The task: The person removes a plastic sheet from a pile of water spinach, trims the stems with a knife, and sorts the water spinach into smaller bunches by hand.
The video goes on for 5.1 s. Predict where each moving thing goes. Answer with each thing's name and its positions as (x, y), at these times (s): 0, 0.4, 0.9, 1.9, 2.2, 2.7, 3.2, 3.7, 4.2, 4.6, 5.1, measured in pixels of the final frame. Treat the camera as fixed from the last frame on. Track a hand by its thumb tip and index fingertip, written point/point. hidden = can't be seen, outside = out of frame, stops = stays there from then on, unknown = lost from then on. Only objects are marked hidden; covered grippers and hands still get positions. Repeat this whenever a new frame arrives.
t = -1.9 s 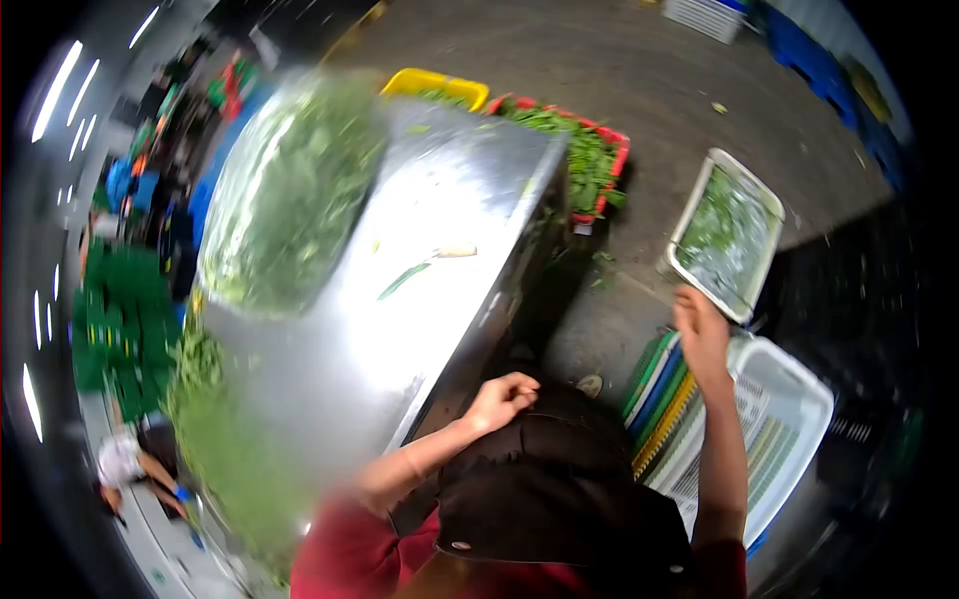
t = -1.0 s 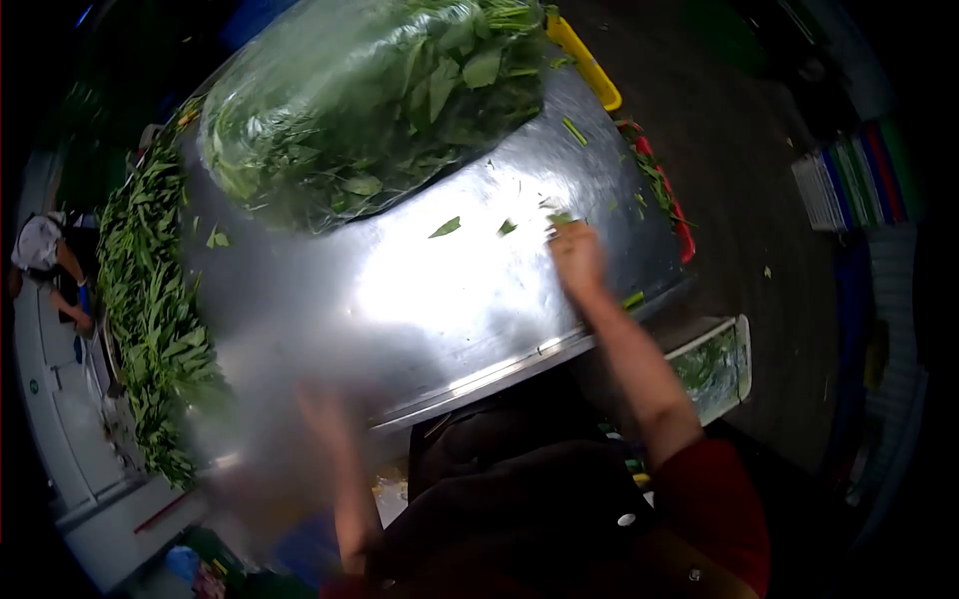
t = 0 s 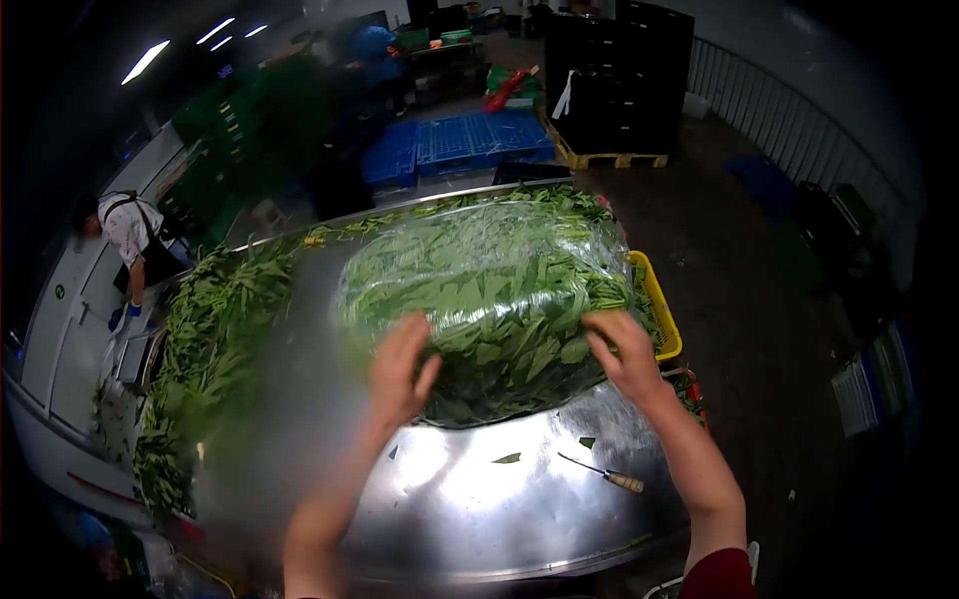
clear plastic sheet: (491, 299) (479, 299) (479, 299) (481, 407) (472, 412) (527, 424) (495, 245) (476, 218) (462, 213) (470, 299) (482, 426)
left hand: (435, 360)/(430, 324) (434, 347)/(426, 314) (435, 348)/(425, 315) (398, 419)/(375, 402) (335, 426)/(317, 427) (277, 362)/(280, 364) (445, 293)/(450, 277) (496, 236)/(492, 229) (300, 254)/(312, 248) (331, 274)/(336, 278) (310, 327)/(323, 320)
right hand: (592, 340)/(590, 321) (475, 273)/(467, 258) (468, 272)/(470, 267) (539, 406)/(557, 385) (602, 386)/(621, 381) (687, 278)/(684, 283) (568, 222)/(574, 219) (573, 181)/(572, 168) (607, 205)/(583, 183) (587, 255)/(581, 238) (628, 311)/(626, 304)

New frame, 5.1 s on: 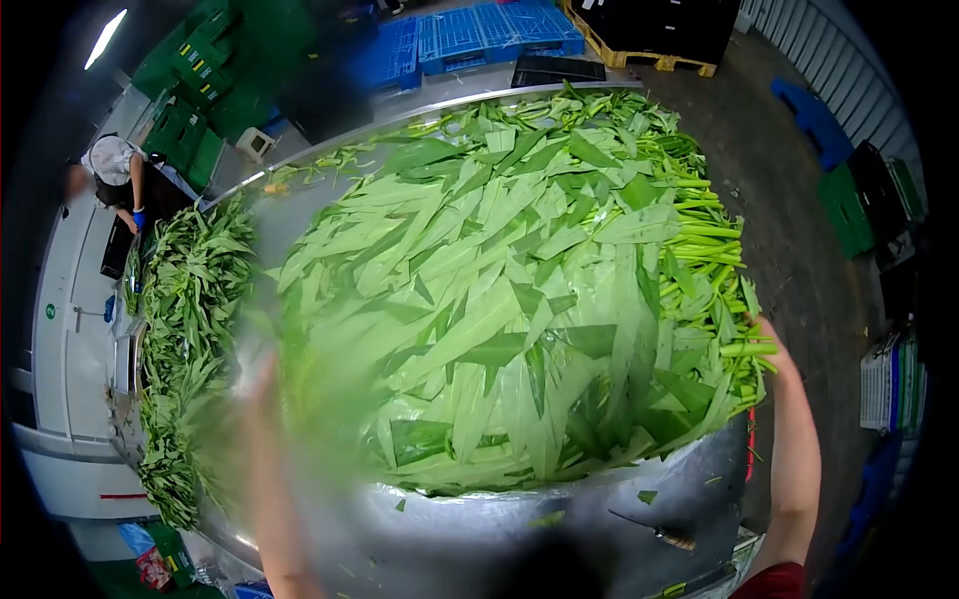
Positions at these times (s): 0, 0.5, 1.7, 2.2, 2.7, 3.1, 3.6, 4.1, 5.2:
clear plastic sheet: (517, 502) (536, 453) stops
left hand: (254, 377)/(274, 353) (232, 379)/(221, 352) (439, 365)/(410, 291) unknown
right hand: (734, 330)/(728, 311) (798, 226)/(794, 209) (452, 202)/(442, 210) (429, 211)/(432, 197) (426, 176)/(436, 170) (424, 176)/(432, 167) (403, 153)/(411, 145) (420, 206)/(426, 204) (721, 235)/(712, 175)

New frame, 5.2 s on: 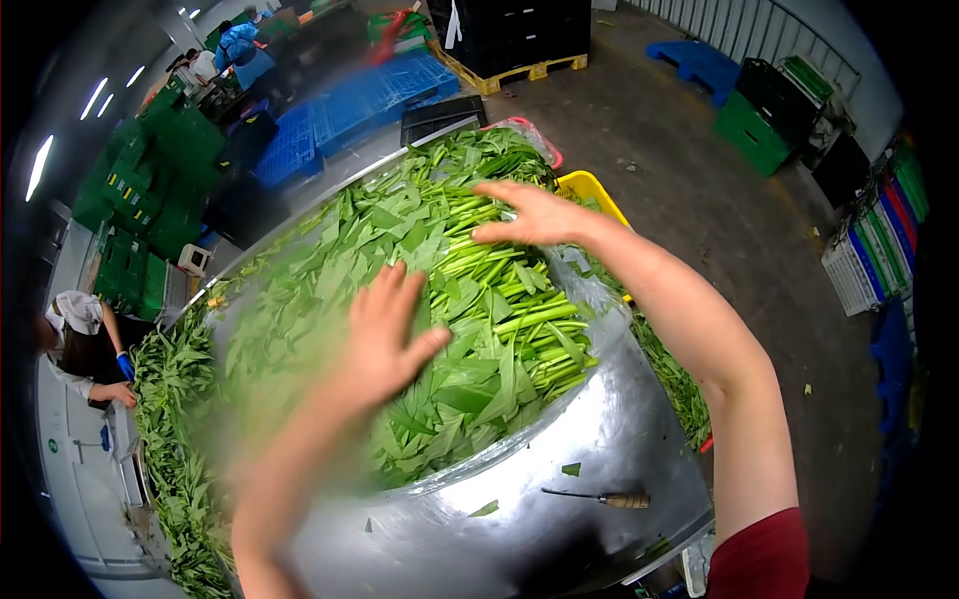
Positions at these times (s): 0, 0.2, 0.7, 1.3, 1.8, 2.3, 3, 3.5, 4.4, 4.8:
curved knife with wooden handle: (599, 497) (599, 497) (599, 497) (599, 497) (599, 497) (599, 497) (595, 497) (588, 488) (437, 552) (492, 584)
bunch of water spinach: hidden hidden hidden (438, 223) (421, 202) (421, 213) (215, 528) (359, 592) (359, 581) (356, 588)
left hand: (440, 331)/(407, 271) (463, 364)/(428, 293) (483, 389)/(446, 317) (434, 262)/(387, 197) (431, 225)/(418, 168) (442, 265)/(402, 158) (109, 542)/(97, 498) (420, 593)/(358, 556) (414, 566)/(379, 546) (416, 568)/(379, 549)
right hand: (479, 238)/(478, 190) (496, 286)/(488, 221) (470, 208)/(469, 156) (477, 237)/(471, 188) (461, 207)/(449, 151) (436, 203)/(431, 195) (604, 508)/(605, 489) (588, 534)/(594, 518) (417, 569)/(432, 581) outside

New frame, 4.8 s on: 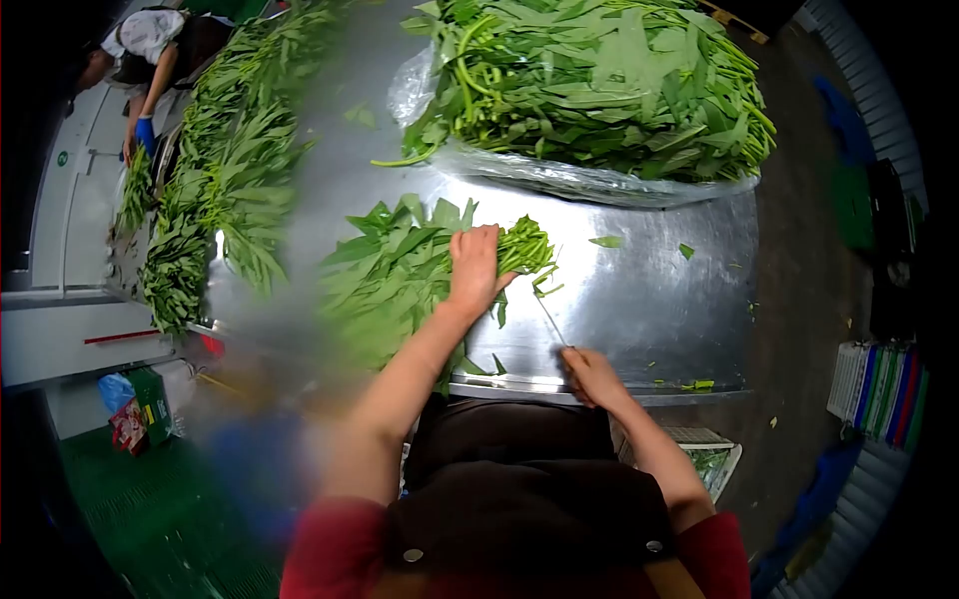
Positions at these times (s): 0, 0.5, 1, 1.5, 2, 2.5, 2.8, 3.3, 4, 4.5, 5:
curved knife with wooden handle: (562, 340) (630, 317) stops
bunch of water spinach: (423, 277) (410, 290) (436, 276) (453, 278) (476, 261) (499, 277) (519, 287) (483, 295) (493, 307) (495, 318) (514, 302)
left hand: (512, 274)/(498, 225) (395, 188)/(403, 185) (415, 323)/(381, 268) (408, 321)/(393, 265) (391, 284)/(412, 246) (407, 300)/(440, 250) (404, 291)/(458, 258) (365, 288)/(404, 271) (374, 289)/(418, 231) (366, 314)/(408, 253) (393, 305)/(434, 237)
right hand: (565, 351)/(568, 376) (532, 336)/(533, 333) (421, 318)/(417, 320) (501, 374)/(505, 377) (576, 352)/(567, 349) (606, 324)/(598, 325) (550, 281)/(568, 250) (511, 273)/(522, 265) (633, 288)/(630, 273) (646, 292)/(651, 279) (647, 279)/(649, 263)

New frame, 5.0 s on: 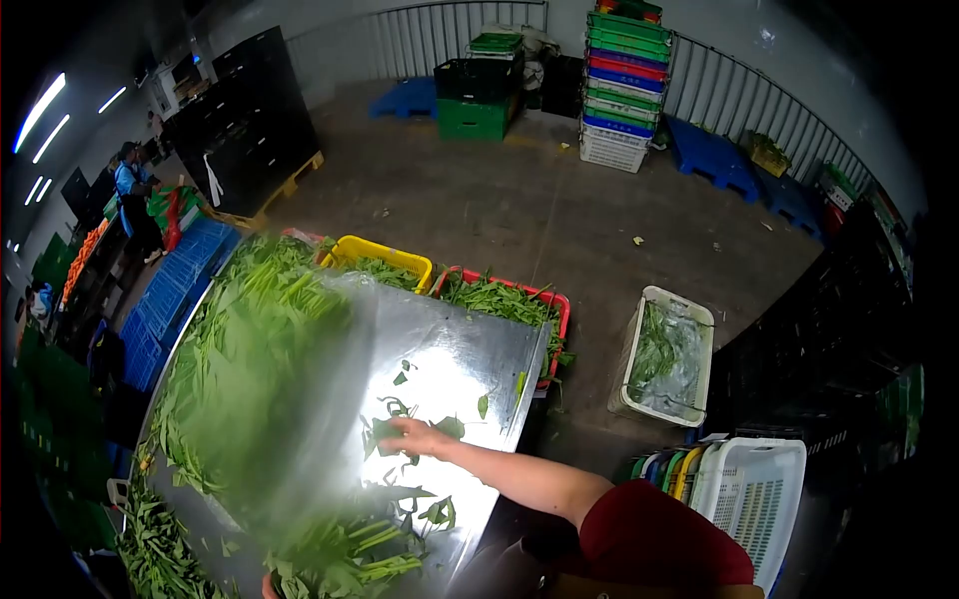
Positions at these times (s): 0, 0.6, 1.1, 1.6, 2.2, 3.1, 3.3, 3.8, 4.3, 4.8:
bunch of water spinach: (337, 551) (331, 553) (326, 555) (332, 557) (331, 557) (333, 560) (332, 561) (345, 556) (352, 568) (332, 559)
left hand: outside/(270, 572) outside/(275, 576) outside/(274, 577) outside/(282, 583) outside/(278, 585) outside/(284, 593) outside/(281, 590) outside/(275, 586) outside/(290, 589) outside/(267, 582)
right hand: (378, 444)/(380, 429) (376, 444)/(382, 439) (339, 486)/(341, 480) (344, 464)/(345, 474) (345, 470)/(347, 470) (333, 439)/(339, 446) (337, 516)/(312, 493) (350, 513)/(340, 516) (364, 535)/(335, 526) (377, 431)/(363, 431)

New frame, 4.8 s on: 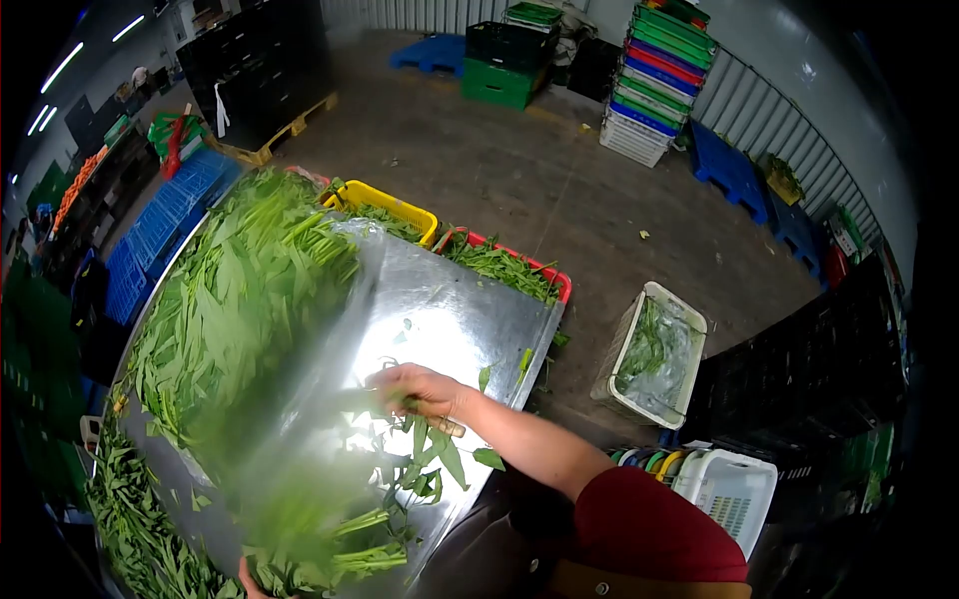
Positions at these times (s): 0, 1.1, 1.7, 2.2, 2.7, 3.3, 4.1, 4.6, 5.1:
bunch of water spinach: (315, 532) (347, 537) (316, 525) (322, 524) (307, 529) (335, 534) (309, 531) (298, 534) (286, 533)
left hand: (286, 578)/(246, 555) (307, 574)/(274, 551) (297, 575)/(253, 550) (310, 578)/(270, 552) (303, 581)/(265, 554) (315, 589)/(274, 562) (313, 581)/(271, 556) (306, 582)/(267, 560) (295, 579)/(257, 563)
right hand: (382, 398)/(365, 396) (378, 471)/(354, 468) (357, 452)/(353, 451) (353, 467)/(355, 468) (333, 525)/(299, 506) (335, 438)/(326, 429) (356, 492)/(338, 454) (371, 500)/(351, 470) (358, 448)/(359, 430)

